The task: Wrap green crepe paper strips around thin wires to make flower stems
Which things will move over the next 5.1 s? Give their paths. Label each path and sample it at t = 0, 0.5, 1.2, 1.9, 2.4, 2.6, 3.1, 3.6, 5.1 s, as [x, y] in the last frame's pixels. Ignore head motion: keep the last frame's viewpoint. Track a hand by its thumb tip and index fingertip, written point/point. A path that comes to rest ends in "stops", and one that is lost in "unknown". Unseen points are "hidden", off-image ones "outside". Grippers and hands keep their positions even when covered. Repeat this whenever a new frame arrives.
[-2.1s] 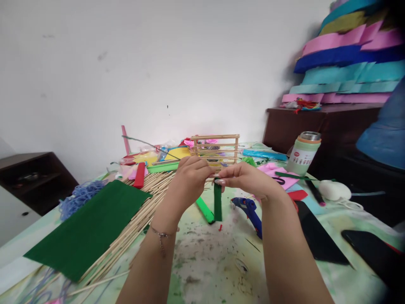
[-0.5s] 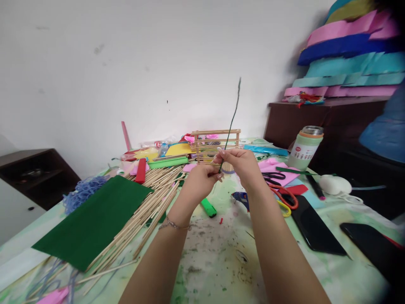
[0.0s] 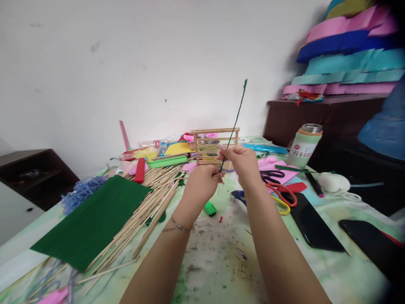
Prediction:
thin wire stem wrapped in green: [232, 134] [232, 132] [226, 131] [221, 137] [224, 139] [223, 138] [246, 122] [253, 116] [221, 127]
green crepe paper strip: [217, 172] [217, 174] [216, 174] [231, 179] [234, 182] [235, 178] [224, 177] stops
left hand: [222, 174]/[224, 183] [224, 174]/[225, 183] [223, 176]/[224, 184] [237, 183]/[235, 193] [238, 178]/[234, 191] [245, 180]/[238, 189] [240, 175]/[233, 188] [241, 179]/[236, 189] [237, 176]/[239, 184]
right hand: [219, 145]/[220, 157] [219, 153]/[218, 161] [217, 150]/[220, 159] [225, 158]/[228, 167] [229, 159]/[232, 166] [231, 159]/[233, 166] [226, 152]/[240, 158] [232, 147]/[228, 158] [230, 144]/[222, 148]

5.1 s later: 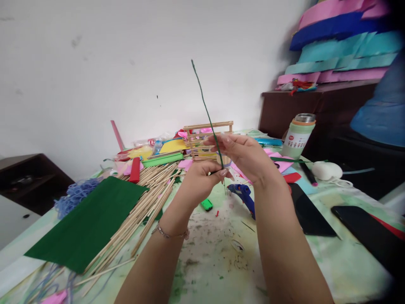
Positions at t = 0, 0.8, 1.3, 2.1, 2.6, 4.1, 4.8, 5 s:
thin wire stem wrapped in green: [209, 120] [232, 99] [245, 88] [238, 98] [207, 110] [238, 87] [239, 96] [238, 87]
green crepe paper strip: [215, 171] [220, 173] [221, 173] [216, 170] [210, 169] [221, 163] [220, 160] [220, 159]
left hand: [229, 170]/[231, 178] [230, 166]/[234, 174] [234, 168]/[234, 178] [228, 166]/[228, 178] [222, 165]/[224, 177] [222, 162]/[224, 168] [224, 163]/[225, 174] [223, 163]/[226, 174]
right hand: [218, 137]/[212, 142] [223, 131]/[226, 140] [230, 128]/[227, 136] [220, 137]/[219, 146] [214, 136]/[211, 147] [214, 131]/[217, 143] [217, 135]/[223, 142] [217, 133]/[222, 139]

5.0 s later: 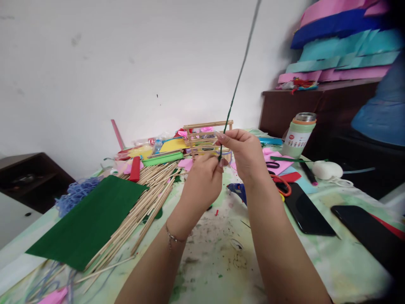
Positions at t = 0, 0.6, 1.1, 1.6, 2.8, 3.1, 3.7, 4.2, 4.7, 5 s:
thin wire stem wrapped in green: [237, 85] [234, 86] [225, 105] [246, 81] [258, 120] [256, 123] [255, 119] [256, 117] [255, 119] [242, 106]
left hand: [222, 162]/[225, 173] [225, 160]/[227, 172] [224, 158]/[227, 171] [219, 153]/[222, 162] [208, 158]/[213, 167] [208, 158]/[212, 161] [212, 160]/[213, 166] [212, 162]/[212, 170] [207, 161]/[210, 166] [216, 159]/[219, 172]
right hand: [216, 131]/[222, 138] [220, 128]/[221, 137] [224, 128]/[216, 137] [211, 139]/[212, 147] [241, 120]/[236, 132] [245, 119]/[238, 131] [244, 117]/[239, 130] [233, 124]/[228, 132] [232, 125]/[229, 133] [218, 137]/[212, 140]

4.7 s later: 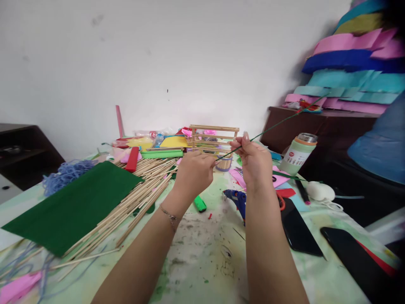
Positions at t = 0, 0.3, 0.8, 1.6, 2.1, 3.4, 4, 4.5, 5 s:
thin wire stem wrapped in green: [266, 131] [258, 116] [253, 124] [251, 128] [262, 135] [245, 130] [247, 115] [244, 120] [239, 122]
green crepe paper strip: [218, 159] [221, 159] [220, 159] [218, 159] [214, 160] hidden [220, 156] [219, 155] [216, 167]
left hand: [211, 163]/[213, 168] [221, 162]/[222, 175] [213, 163]/[215, 170] [214, 165]/[216, 176] [209, 164]/[210, 174] [213, 161]/[215, 164] [223, 160]/[224, 173] [219, 159]/[221, 166] [219, 163]/[222, 171]
right hand: [243, 132]/[238, 139] [230, 141]/[223, 143] [221, 139]/[218, 152] [231, 135]/[229, 145] [246, 132]/[240, 141] [226, 133]/[220, 147] [224, 143]/[220, 150] [221, 139]/[220, 146] [221, 140]/[219, 148]

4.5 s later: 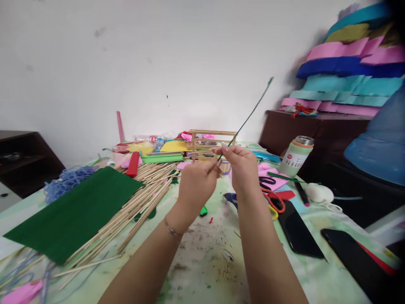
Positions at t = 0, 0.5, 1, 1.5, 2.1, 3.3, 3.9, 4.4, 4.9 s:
thin wire stem wrapped in green: [242, 126] [237, 129] [248, 116] [248, 122] [239, 126] [263, 105] [261, 124] [274, 119] [263, 110]
green crepe paper strip: [219, 160] [216, 172] [213, 189] [218, 164] [218, 165] [220, 165] [221, 168] [220, 166] [224, 166]
left hand: [219, 163]/[221, 170] [219, 168]/[222, 175] [233, 165]/[232, 179] [220, 169]/[223, 176] [218, 170]/[222, 176] [225, 169]/[225, 181] [224, 171]/[225, 184] [217, 171]/[220, 174] [227, 169]/[228, 178]
right hand: [220, 144]/[220, 151] [221, 145]/[219, 153] [227, 149]/[221, 156] [219, 144]/[217, 154] [217, 145]/[217, 156] [233, 139]/[228, 148] [234, 138]/[231, 145] [235, 139]/[241, 153] [230, 143]/[228, 150]

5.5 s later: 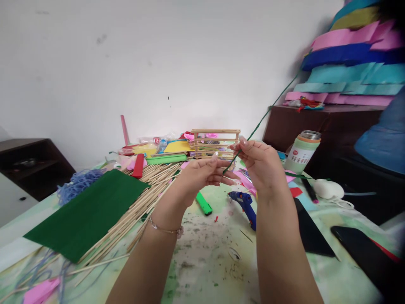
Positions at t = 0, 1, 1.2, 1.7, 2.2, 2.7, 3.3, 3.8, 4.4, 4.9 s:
thin wire stem wrapped in green: [263, 118] [258, 115] [254, 113] [265, 110] [261, 108] [196, 141] [181, 142] [173, 139] [171, 139] [168, 133]
left hand: [225, 154]/[233, 167] [231, 161]/[236, 171] [236, 169]/[239, 181] [235, 171]/[233, 184] [223, 171]/[218, 182] [208, 152]/[207, 157] [198, 145]/[192, 155] [191, 141]/[186, 152] [188, 141]/[184, 150] [190, 140]/[188, 149]
right hand: [240, 140]/[242, 151] [234, 140]/[236, 151] [233, 141]/[235, 151] [235, 140]/[238, 149] [229, 140]/[230, 150] [203, 179]/[215, 185] [191, 162]/[197, 176] [190, 165]/[196, 168] [193, 163]/[198, 170] [196, 161]/[195, 167]

